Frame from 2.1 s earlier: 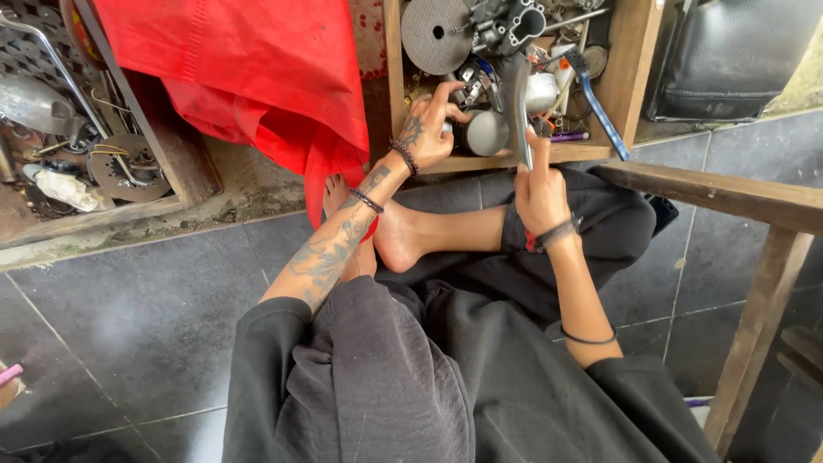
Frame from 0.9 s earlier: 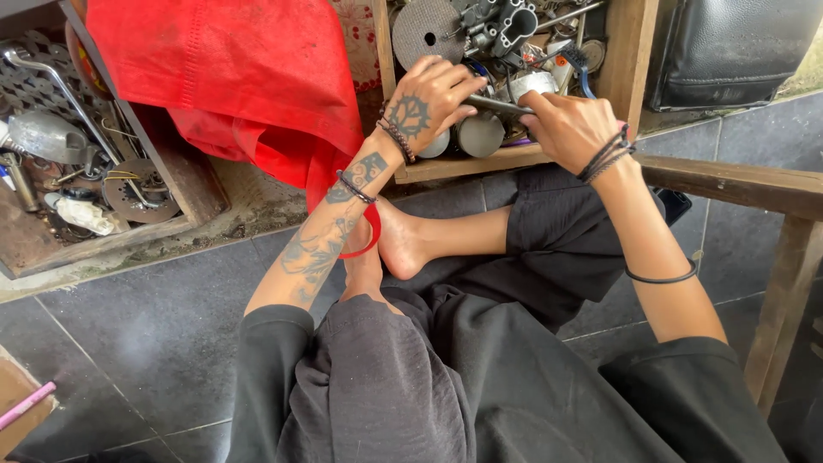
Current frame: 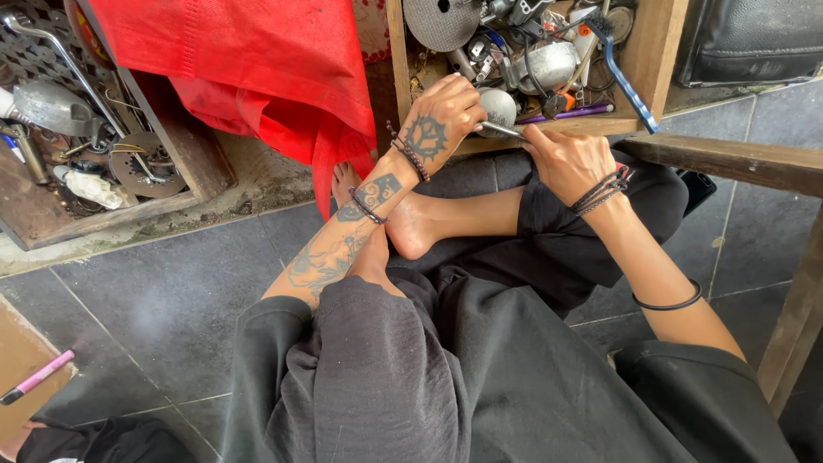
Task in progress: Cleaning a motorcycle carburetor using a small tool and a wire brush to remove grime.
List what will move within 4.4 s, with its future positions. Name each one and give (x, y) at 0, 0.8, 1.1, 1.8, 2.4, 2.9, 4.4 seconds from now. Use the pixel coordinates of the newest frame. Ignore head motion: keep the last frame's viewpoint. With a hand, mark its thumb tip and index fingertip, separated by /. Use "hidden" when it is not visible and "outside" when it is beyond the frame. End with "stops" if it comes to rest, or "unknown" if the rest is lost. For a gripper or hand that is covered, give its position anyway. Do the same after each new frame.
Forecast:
large wire brush with red handle: (505, 130) (515, 92) (507, 77) (507, 71) (520, 110) (510, 102) (505, 105)
left hand: (481, 117)/(479, 122) (449, 75)/(469, 66) (473, 100)/(482, 100) (467, 104)/(484, 105) (463, 108)/(483, 104) (459, 109)/(479, 104) (456, 111)/(479, 99)
right hand: (534, 139)/(537, 135) (522, 140)/(534, 86) (521, 133)/(527, 81) (520, 128)/(524, 69) (530, 159)/(536, 107) (523, 150)/(527, 100) (516, 152)/(521, 102)

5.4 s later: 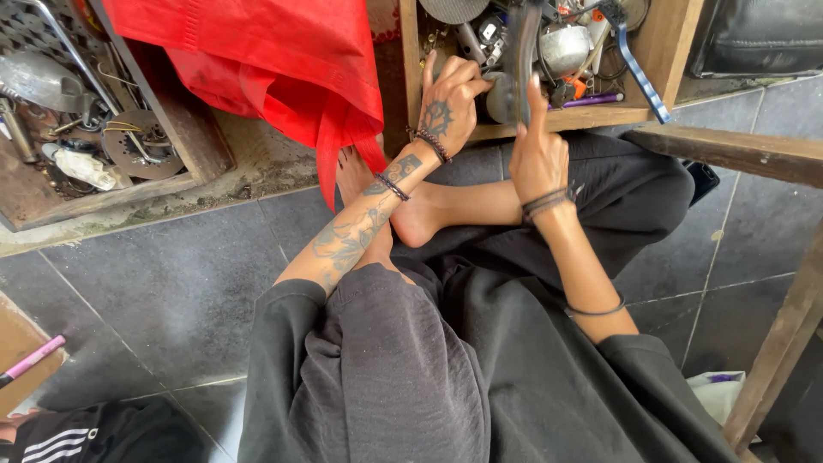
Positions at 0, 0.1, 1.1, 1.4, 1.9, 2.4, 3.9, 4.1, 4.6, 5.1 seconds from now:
large wire brush with red handle: (525, 77) (538, 83) (557, 82) (538, 98) (524, 86) (582, 123) (513, 119) (488, 124) (462, 127) (461, 120)
left hand: (477, 88)/(491, 89) (474, 89)/(494, 88) (471, 92)/(490, 94) (468, 92)/(488, 96) (470, 89)/(491, 92) (520, 90)/(512, 78) (450, 58)/(496, 40) (490, 46)/(502, 37) (474, 49)/(498, 42) (469, 44)/(496, 41)
right hand: (524, 131)/(540, 81) (536, 132)/(557, 81) (554, 113)/(572, 66) (533, 141)/(553, 95) (519, 133)/(542, 84) (572, 153)/(603, 114) (530, 128)/(529, 114) (516, 124)/(514, 121) (492, 125)/(483, 119) (492, 122)/(484, 114)

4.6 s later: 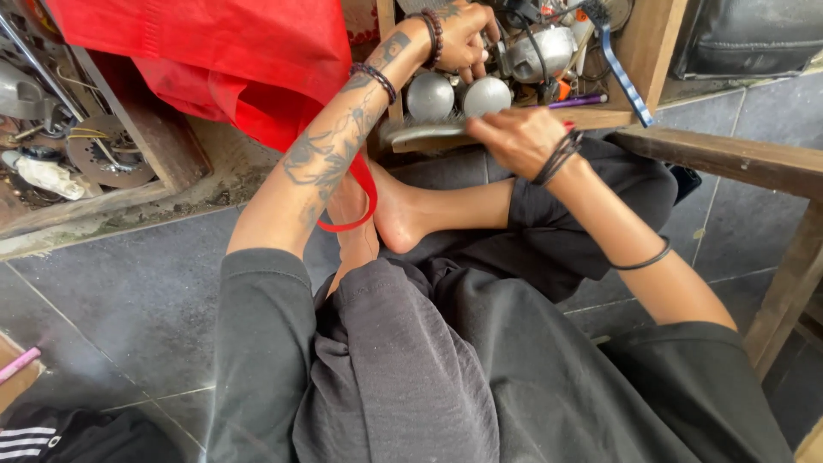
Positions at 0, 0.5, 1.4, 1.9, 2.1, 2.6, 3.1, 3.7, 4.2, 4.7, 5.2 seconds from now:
large wire brush with red handle: (457, 130) (455, 123) (509, 108) (526, 103) (535, 106) (572, 24) stops
small blue brush: (619, 71) (619, 71) (619, 71) (619, 71) (619, 71) (619, 71) (609, 72) (541, 95) (515, 107) (528, 93) (516, 95)
left hand: (468, 48)/(492, 40) (463, 43)/(490, 39) (465, 41)/(494, 37) (464, 36)/(497, 30) (474, 28)/(502, 27) (454, 74)/(474, 31) (437, 98)/(456, 83) (438, 93)/(462, 84) (441, 91)/(463, 86) (439, 84)/(463, 85) (434, 83)/(461, 84)
right hand: (487, 127)/(478, 121) (488, 125)/(479, 117) (543, 117)/(542, 110) (569, 117)/(566, 112) (573, 122)/(573, 113) (651, 61)/(645, 32) (613, 89)/(624, 70) (549, 103)/(562, 115) (523, 115)/(540, 119) (527, 107)/(553, 112) (520, 111)/(541, 113)

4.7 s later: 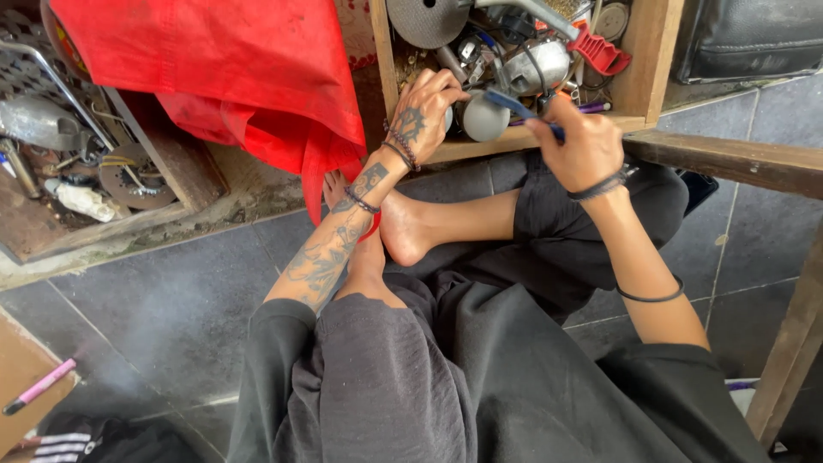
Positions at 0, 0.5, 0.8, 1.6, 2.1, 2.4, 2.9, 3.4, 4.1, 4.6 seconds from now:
small blue brush: (522, 111) (511, 113) (496, 125) (514, 145) (530, 122) (493, 172) (503, 169) (539, 122) (598, 61) (606, 85)
left hand: (442, 101)/(465, 101) (437, 100)/(465, 100) (436, 99)/(465, 102) (436, 106)/(467, 84) (464, 108)/(488, 85) (468, 105)/(486, 78) (455, 128)/(483, 107) (459, 119)/(483, 109) (471, 133)/(494, 113) (481, 114)/(490, 90)
right hand: (529, 119)/(555, 123) (522, 124)/(543, 125) (509, 142)/(527, 140) (524, 148)/(537, 152) (548, 132)/(557, 142) (508, 177)/(525, 182) (514, 179)/(527, 185) (552, 119)/(559, 110) (613, 71)/(619, 83) (622, 72)/(626, 62)

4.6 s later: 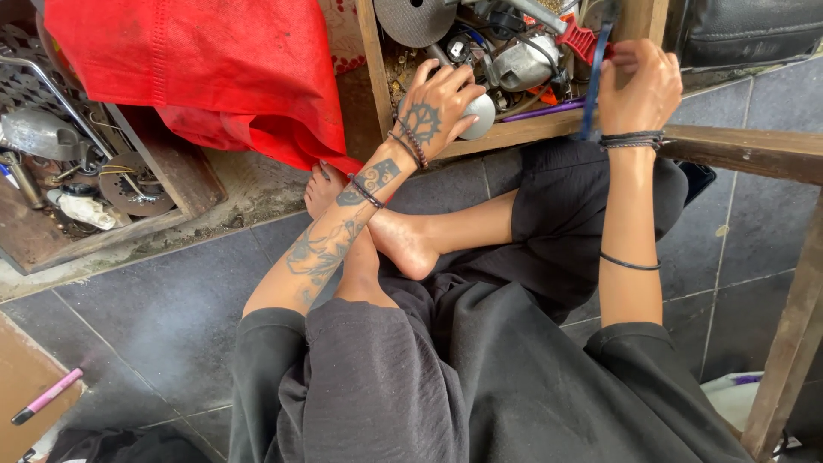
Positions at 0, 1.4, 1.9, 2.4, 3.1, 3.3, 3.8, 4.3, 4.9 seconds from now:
large wire brush with red handle: (557, 24) (578, 96) (494, 134) (492, 95) (496, 85) (481, 87) (475, 65) (481, 74) (487, 73)
small blue brush: (595, 80) hidden (581, 55) stops
left hand: (472, 113)/(480, 89) (478, 133)/(468, 92) (464, 127)/(452, 102) (465, 126)/(455, 101) (466, 126)/(457, 98) (462, 124)/(453, 99) (466, 125)/(452, 102) (470, 125)/(452, 106) (473, 124)/(453, 107)
right hand: (613, 66)/(616, 56) (571, 139)/(552, 118) (497, 184)/(510, 137) (499, 151)/(506, 103) (507, 145)/(511, 94) (492, 144)/(492, 96) (506, 126)/(494, 74) (510, 119)/(494, 71) (501, 121)/(493, 78)

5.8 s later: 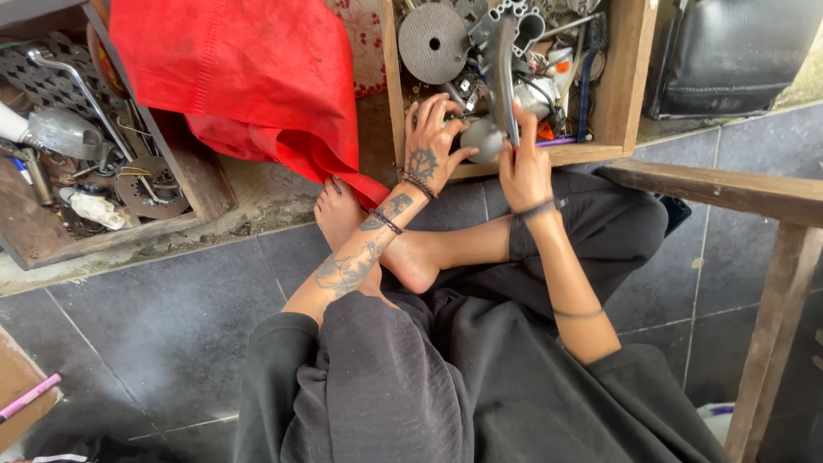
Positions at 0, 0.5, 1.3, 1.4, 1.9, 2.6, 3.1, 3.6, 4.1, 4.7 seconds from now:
large wire brush with red handle: (507, 100) (509, 116) (504, 115) (511, 118) (490, 109) (510, 114) (489, 120) (505, 131) (510, 137) (516, 115)
right hand: (504, 145)/(511, 102) (515, 168)/(522, 123) (538, 165)/(523, 120) (542, 165)/(528, 121) (520, 140)/(501, 102) (531, 159)/(526, 114) (518, 160)/(506, 122) (521, 175)/(518, 134) (508, 183)/(523, 145) (504, 157)/(524, 120)

